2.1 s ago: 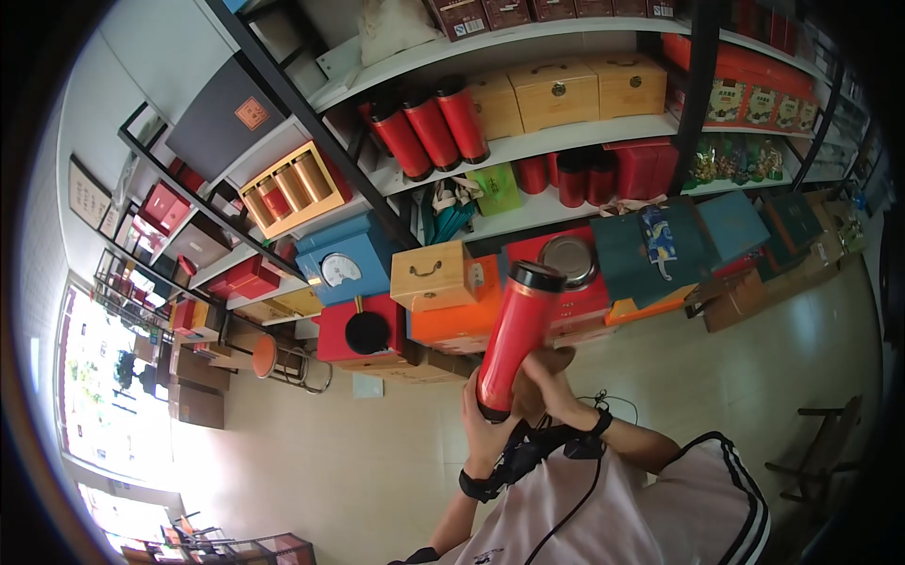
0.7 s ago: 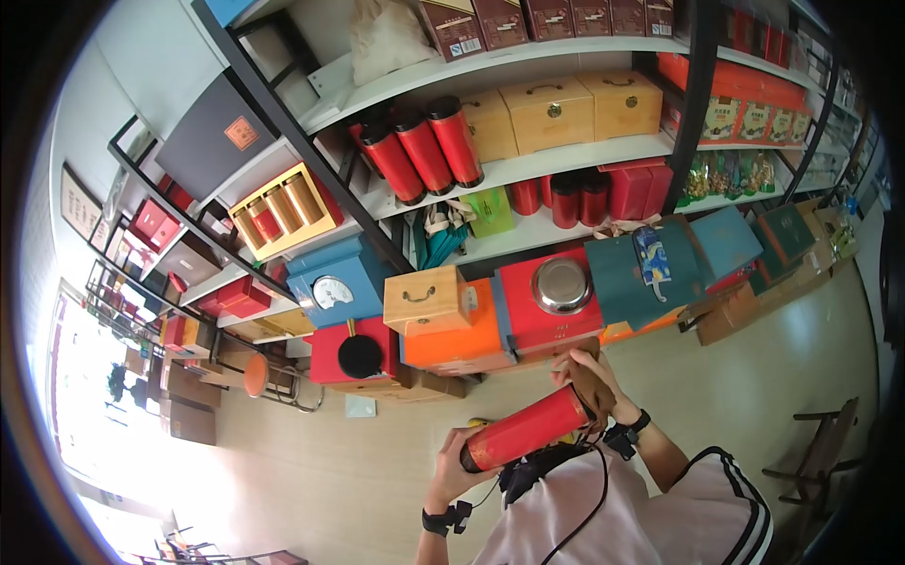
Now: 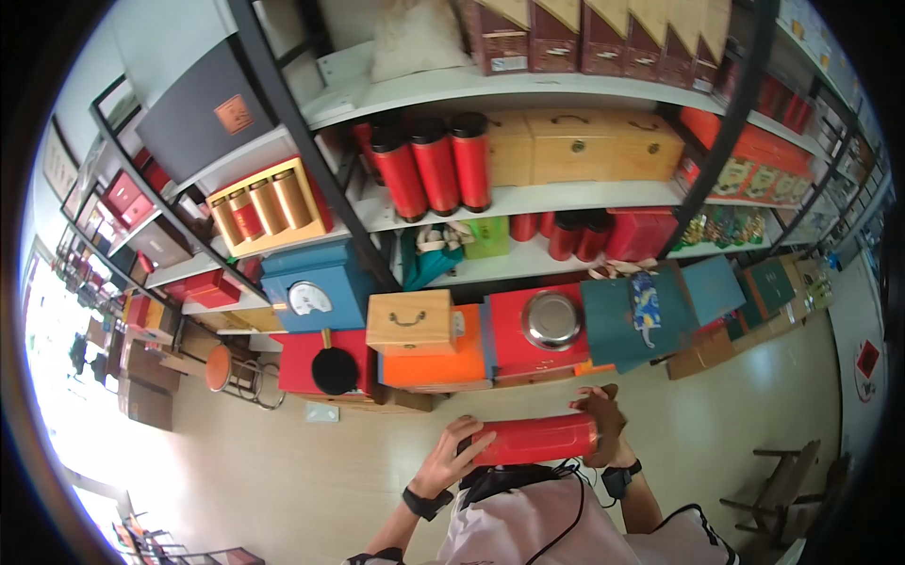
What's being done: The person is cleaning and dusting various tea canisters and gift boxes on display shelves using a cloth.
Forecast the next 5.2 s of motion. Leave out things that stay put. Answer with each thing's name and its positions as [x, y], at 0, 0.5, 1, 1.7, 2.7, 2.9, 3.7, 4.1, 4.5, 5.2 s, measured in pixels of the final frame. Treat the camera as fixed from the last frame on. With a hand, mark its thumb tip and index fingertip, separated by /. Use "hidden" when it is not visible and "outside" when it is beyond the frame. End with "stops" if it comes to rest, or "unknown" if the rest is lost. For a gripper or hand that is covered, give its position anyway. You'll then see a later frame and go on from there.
red canister with black lid: [534, 439] [505, 357] [547, 170] [520, 162] stops
brown cleaning cloth: [604, 422] [505, 412] [545, 222] [530, 212] [591, 360] [572, 369] [574, 506] [612, 516] [560, 477] [648, 446]
black table tennis paddle: [334, 370] [334, 370] [334, 370] [334, 370] [338, 375] [328, 380] [535, 434] [536, 443] [548, 468] [544, 473]
left hand: [488, 450]/[496, 426] [473, 403]/[457, 360] [439, 393]/[434, 368] [406, 416]/[396, 404] [335, 378]/[329, 378] [330, 389]/[319, 389] [497, 468]/[511, 444] [527, 478]/[529, 474] [544, 508]/[550, 497] [519, 513]/[526, 505]
right hand: [604, 402]/[592, 392] [495, 383]/[510, 359] [534, 187]/[559, 170] [512, 178]/[528, 159] [605, 323]/[606, 314] [575, 332]/[573, 327] [542, 503]/[540, 488] [609, 496]/[600, 488] [540, 515]/[546, 495] [664, 444]/[660, 423]

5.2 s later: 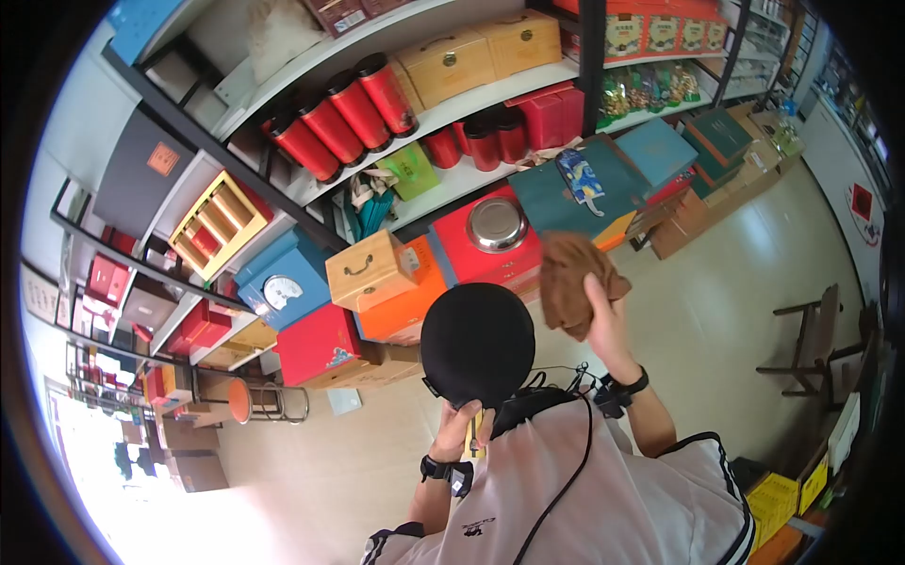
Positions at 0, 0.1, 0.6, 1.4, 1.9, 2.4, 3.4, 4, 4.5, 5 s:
brown cleaning cloth: [574, 282] [537, 290] [541, 306] [587, 285] [480, 371] [471, 350] [437, 391] [503, 327] [503, 302] [411, 273]
black table tennis paddle: [478, 346] [491, 345] [479, 298] [511, 312] [468, 311] [440, 301] [306, 351] [308, 347] [319, 343] [311, 331]
left hand: [475, 400]/[480, 390] [484, 396]/[488, 384] [474, 352]/[474, 320] [506, 375]/[512, 381] [487, 376]/[491, 378] [461, 369]/[473, 366] [355, 346]/[357, 345] [322, 364]/[323, 372] [331, 362]/[324, 370] [328, 275]/[338, 276]
right hand: [588, 273]/[580, 255] [541, 294]/[544, 267] [534, 327]/[531, 291] [587, 274]/[584, 267] [517, 381]/[500, 368] [510, 375]/[480, 379] [448, 377]/[435, 369] [497, 302]/[501, 312] [492, 281]/[496, 283] [387, 255]/[394, 258]

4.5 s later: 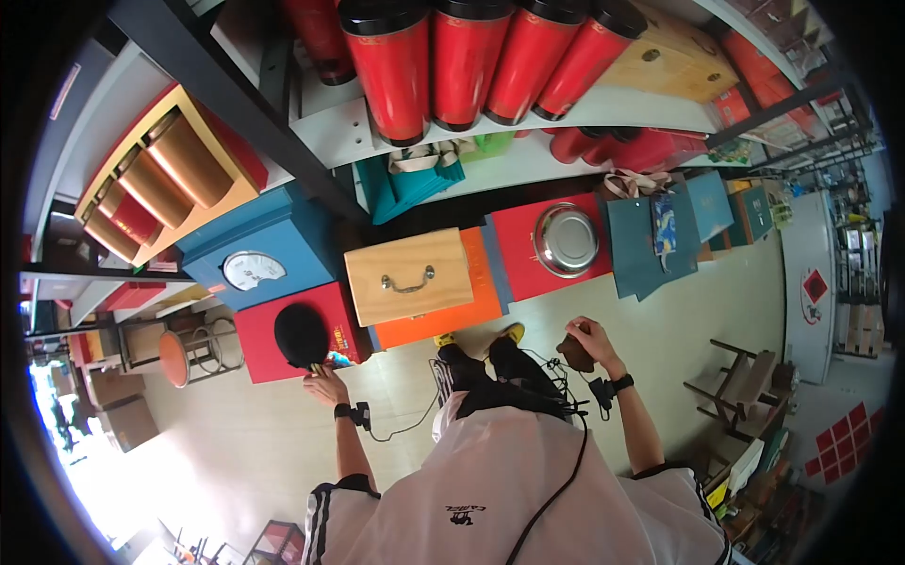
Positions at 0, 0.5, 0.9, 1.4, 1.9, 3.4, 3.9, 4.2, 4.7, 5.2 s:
brown cleaning cloth: [575, 352] [492, 308] [483, 313] [534, 325] [579, 361] [519, 436] [497, 394] [501, 432] [563, 339] [615, 315]
wooden box with metal handle: [409, 277] [408, 276] [406, 275] [443, 296] [479, 368] [500, 393] [511, 392] [519, 386] [488, 378] [479, 335]
left hand: [320, 363]/[310, 372] [351, 278]/[357, 272] [362, 278]/[370, 271] [395, 335]/[384, 310] [397, 392]/[432, 356] [423, 393]/[448, 342] [437, 387]/[455, 328] [432, 376]/[461, 332] [388, 378]/[430, 350] [403, 335]/[436, 322]
right hand: [568, 325]/[567, 324] [466, 282]/[459, 272] [460, 283]/[456, 281] [506, 316]/[493, 283] [558, 371]/[547, 314] [530, 437]/[501, 425] [513, 410]/[482, 385] [507, 433]/[468, 405] [574, 350]/[565, 312] [616, 337]/[623, 298]

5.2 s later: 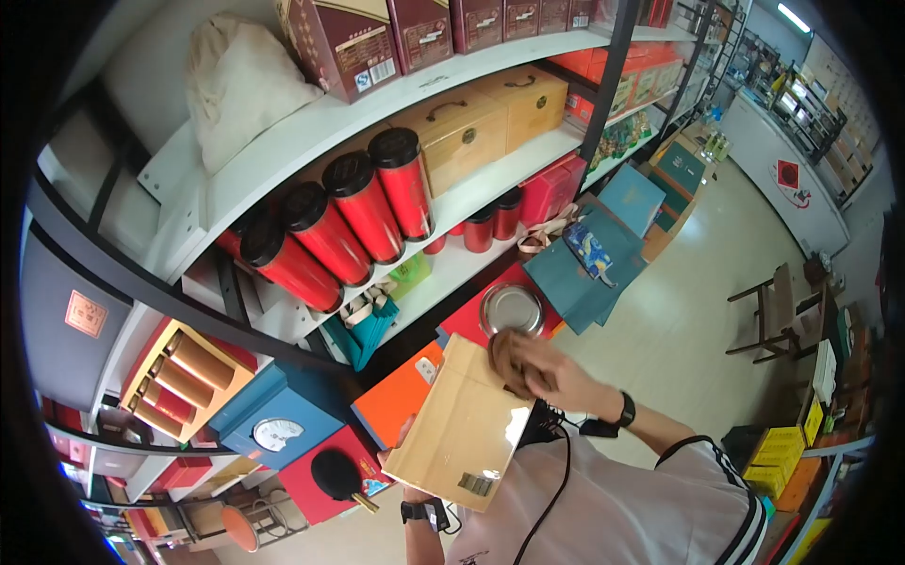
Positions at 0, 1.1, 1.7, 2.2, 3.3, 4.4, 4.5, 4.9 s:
red canister with black lid: [403, 184] [403, 184] [403, 184] [403, 184] [402, 187] [478, 312] [477, 321] [476, 333]
red canister with black lid: [365, 208] [365, 208] [365, 208] [365, 208] [369, 211] [415, 321] [415, 387] [382, 532]
red canister with black lid: [330, 236] [330, 236] [330, 236] [330, 236] [347, 257] hidden hidden [412, 537]
brown cleaning cloth: [512, 362] [477, 374] [440, 374] [434, 348] [417, 184] [502, 327] [500, 331] [494, 348]
wooden box with metal handle: [461, 422] [435, 414] [429, 424] [409, 419] stops
left hand: [398, 443]/[422, 426] [379, 427]/[394, 414] [393, 433]/[411, 427] [385, 455]/[382, 456] [375, 196]/[345, 147] [424, 358]/[381, 282] [434, 418]/[364, 368] [394, 551]/[329, 556]
right hand: [526, 376]/[508, 346] [487, 363]/[483, 370] [431, 358]/[434, 356] [442, 330]/[426, 318] [392, 177]/[379, 132] [481, 316]/[475, 271] [477, 327]/[468, 285] [471, 341]/[456, 302]

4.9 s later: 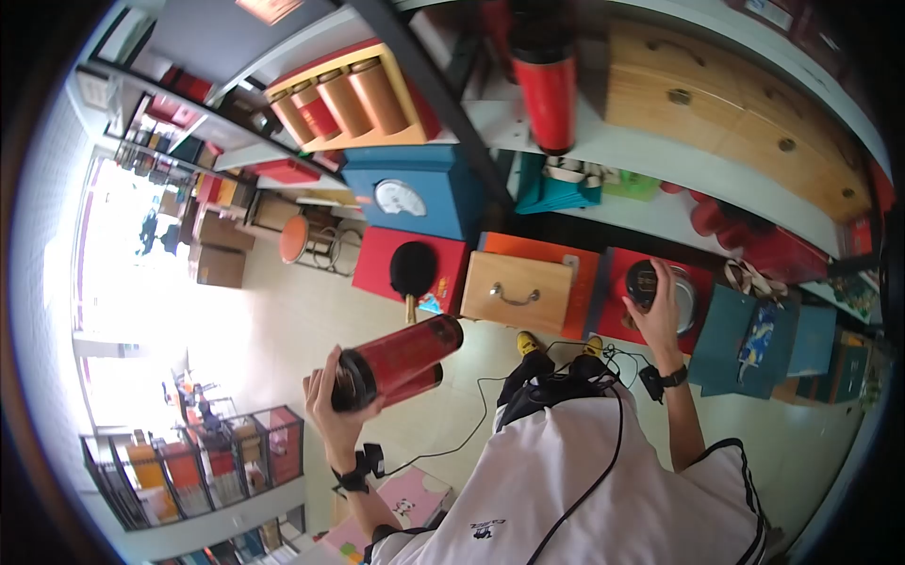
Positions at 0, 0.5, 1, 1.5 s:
red canister with black lid: [397, 360] [336, 261] [361, 240] [361, 238]
red canister with black lid: [413, 383] [345, 295] [364, 268] [366, 267]
brown cleaning cloth: [640, 324] [617, 328] [616, 330] [636, 332]
left hand: [389, 390]/[334, 345] [325, 260]/[299, 242] [350, 233]/[327, 215] [345, 238]/[324, 222]
right hand: [630, 296]/[655, 257] [623, 301]/[652, 267] [622, 309]/[657, 274] [640, 313]/[670, 268]

